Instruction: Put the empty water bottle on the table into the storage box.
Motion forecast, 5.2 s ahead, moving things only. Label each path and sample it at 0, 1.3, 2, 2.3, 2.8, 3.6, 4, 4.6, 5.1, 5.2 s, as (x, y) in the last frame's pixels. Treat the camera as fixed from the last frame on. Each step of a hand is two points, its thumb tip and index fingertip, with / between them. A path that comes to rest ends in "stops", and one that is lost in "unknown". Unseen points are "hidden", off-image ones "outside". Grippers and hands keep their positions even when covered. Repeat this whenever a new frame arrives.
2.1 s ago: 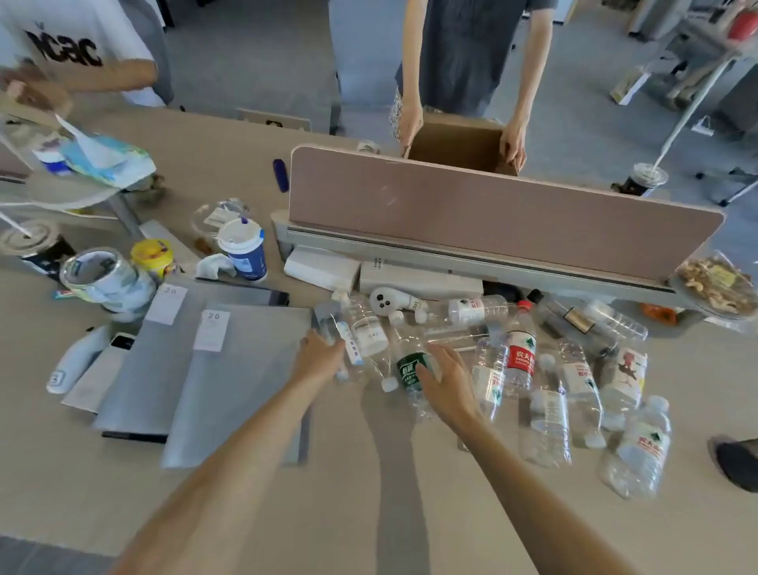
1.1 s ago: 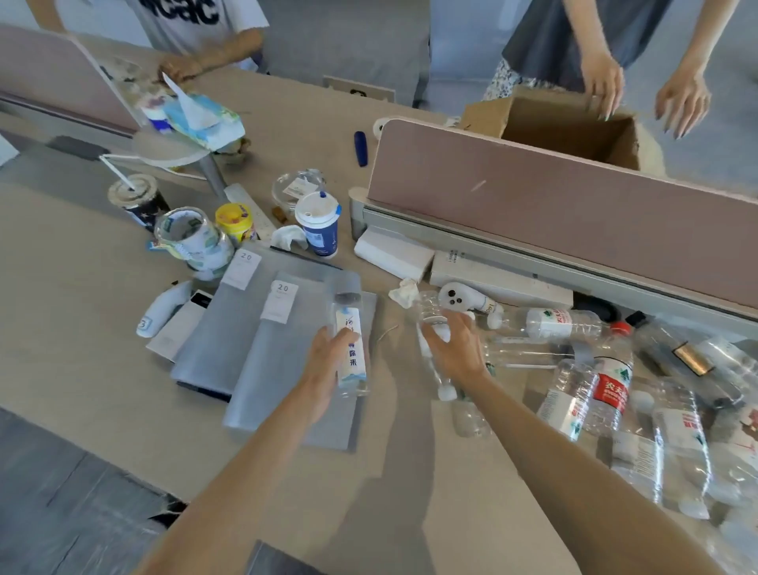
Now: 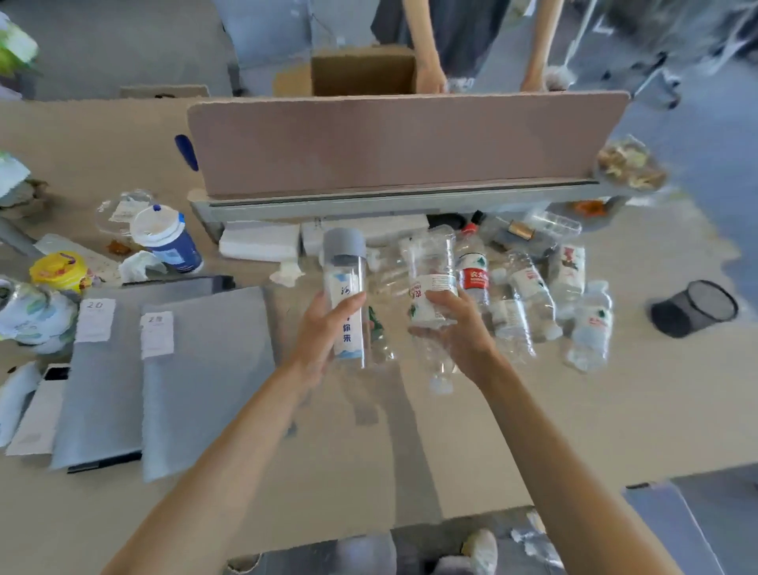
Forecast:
gray-capped clear bottle with white and blue label: (346, 299) outside (725, 510) (708, 527) (679, 564) (646, 568) stops
clear white-capped bottle with white label: (432, 302) outside outside outside outside outside outside hidden hidden hidden
left hand: (362, 298)/(360, 292) outside outside outside outside outside outside (597, 339)/(569, 329) (388, 314)/(365, 308) (377, 319)/(340, 314)
right hand: (425, 299)/(421, 287) outside outside outside outside outside outside (665, 352)/(655, 327) (447, 288)/(442, 271) (434, 290)/(427, 273)

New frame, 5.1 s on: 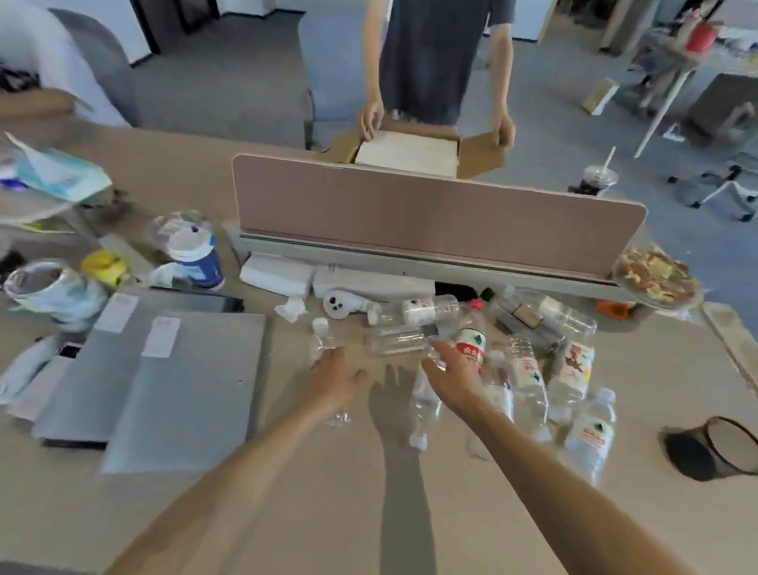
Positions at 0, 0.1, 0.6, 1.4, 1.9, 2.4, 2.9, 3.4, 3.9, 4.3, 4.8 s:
clear bottle with green label: (328, 370) (328, 370) (326, 376) (335, 386) (312, 396) (384, 369) (665, 531) outside outside outside outside
clear water bottle with white and red label: (426, 395) (426, 395) (426, 395) (430, 384) (434, 381) (474, 380) outside outside outside outside outside
left hand: (364, 370)/(348, 359) (355, 372)/(324, 358) (354, 358)/(322, 369) (355, 380)/(332, 377) (331, 388)/(311, 384) (407, 381)/(383, 368) outside outside outside outside outside
right hand: (426, 359)/(428, 340) (414, 357)/(415, 339) (419, 353)/(416, 335) (417, 391)/(461, 380) (406, 377)/(469, 366) (451, 378)/(483, 354) outside outside outside outside outside

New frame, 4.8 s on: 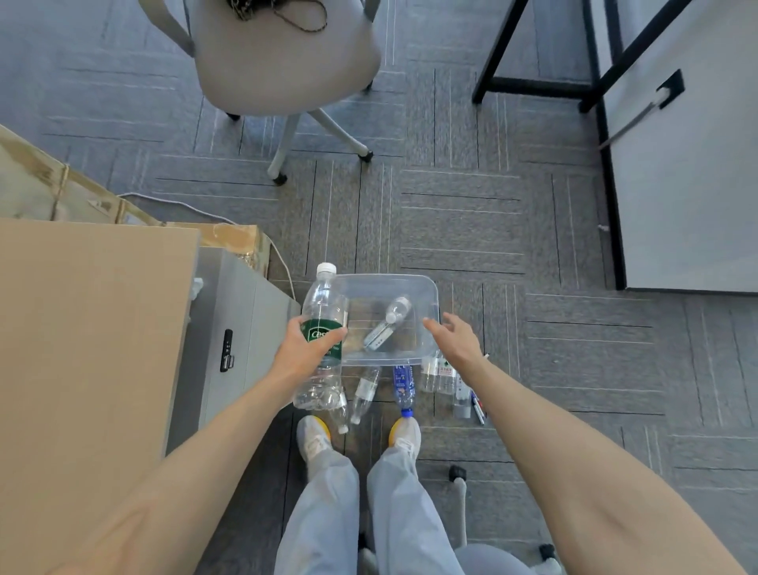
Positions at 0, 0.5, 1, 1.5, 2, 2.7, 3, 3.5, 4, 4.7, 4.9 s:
clear bottle with green label: (321, 338) (340, 335) (367, 319) (395, 328) stops
left hand: (345, 329)/(315, 320) (366, 336)/(331, 316) (389, 338)/(352, 302) (371, 325)/(342, 295) (359, 327)/(327, 301) outside outside outside outside outside outside
right hand: (423, 316)/(443, 313) (421, 329)/(437, 323) (430, 325)/(443, 313) (421, 314)/(434, 302) (412, 314)/(424, 296) (3, 519)/(52, 427) outside outside outside outside outside

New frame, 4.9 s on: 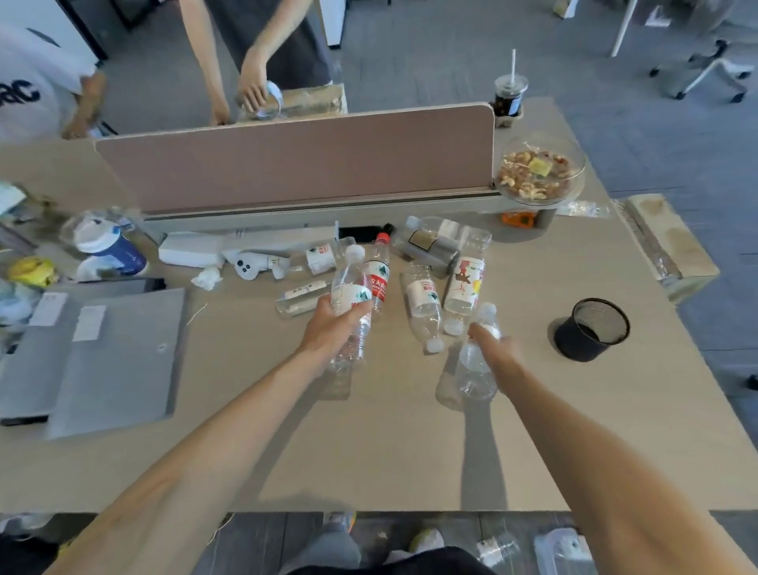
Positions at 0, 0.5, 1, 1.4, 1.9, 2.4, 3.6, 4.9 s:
clear water bottle with white and red label: (349, 305) (451, 351) outside outside outside (668, 573) outside hidden
clear water bottle with white and red label: (478, 352) (531, 398) outside outside outside outside hidden hidden
left hand: (372, 298)/(350, 298) (467, 352)/(457, 345) outside outside outside outside/(662, 551) outside (368, 345)/(373, 338)
right hand: (470, 325)/(481, 344) (527, 388)/(524, 385) outside outside outside outside outside (429, 356)/(445, 334)

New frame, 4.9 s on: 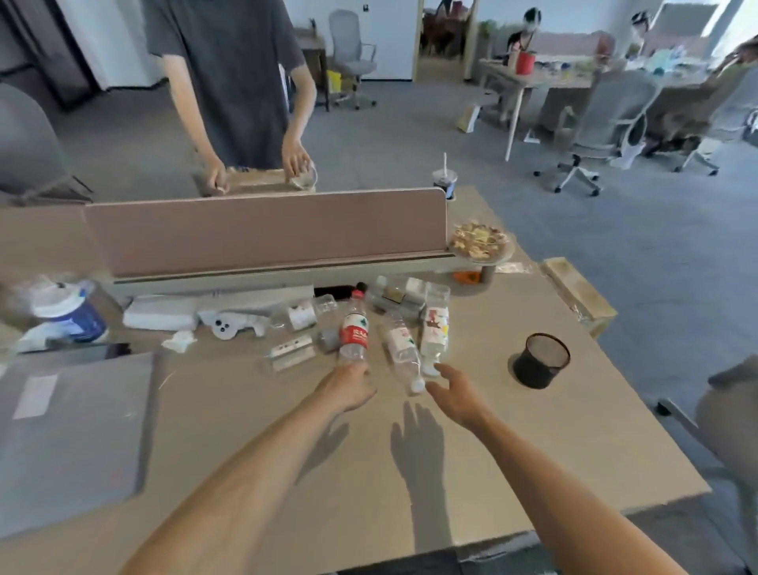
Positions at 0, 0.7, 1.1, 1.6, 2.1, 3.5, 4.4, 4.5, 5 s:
clear cylindrical bottle with gray cap: (298, 350) (299, 333) (300, 344) (240, 330) (198, 343) (452, 416) outside outside outside
clear water bottle with white and red label: (301, 315) (301, 315) (301, 315) (301, 315) (288, 319) (536, 486) outside outside outside
left hand: (373, 382)/(373, 377) (309, 346)/(296, 333) (314, 359)/(302, 344) (257, 313)/(244, 324) (211, 330)/(205, 342) (482, 411)/(469, 406) outside outside outside/(649, 566)
right hand: (427, 386)/(435, 368) (347, 322)/(357, 311) (365, 327)/(372, 318) (305, 323)/(311, 313) (291, 332)/(287, 297) (514, 463)/(517, 466) outside outside outside

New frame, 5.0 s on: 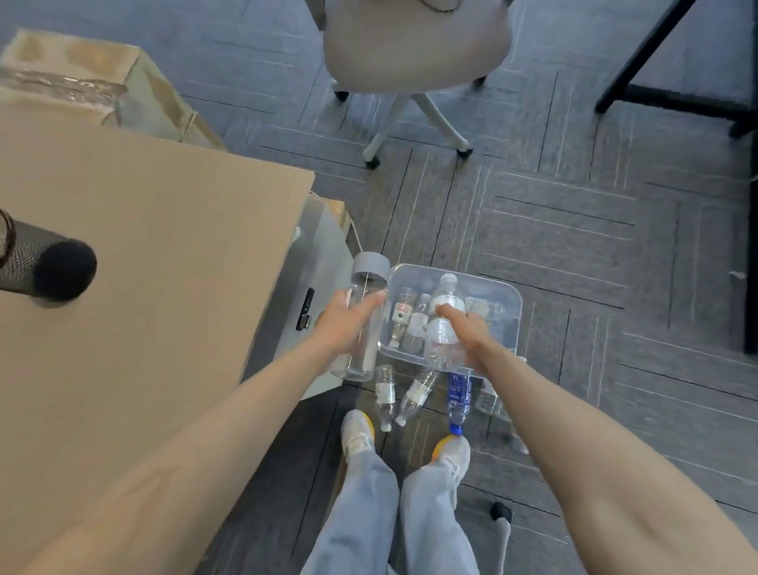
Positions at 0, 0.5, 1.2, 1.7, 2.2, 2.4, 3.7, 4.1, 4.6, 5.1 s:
clear cylindrical bottle with gray cap: (362, 317) (375, 335) (437, 328) (455, 312) hidden hidden hidden hidden hidden hidden
clear water bottle with white and red label: (445, 320) (494, 306) (494, 306) (494, 306) hidden hidden hidden hidden hidden hidden
left hand: (388, 287)/(358, 289) (404, 308)/(373, 308) (459, 325)/(424, 303) (453, 311)/(429, 296) (439, 319)/(416, 305) (310, 347)/(300, 316) outside outside outside unknown
right hand: (434, 309)/(447, 317) (489, 338)/(497, 337) (536, 354)/(546, 344) (536, 350)/(542, 342) (509, 339)/(512, 299) (411, 332)/(412, 267) outside outside outside outside

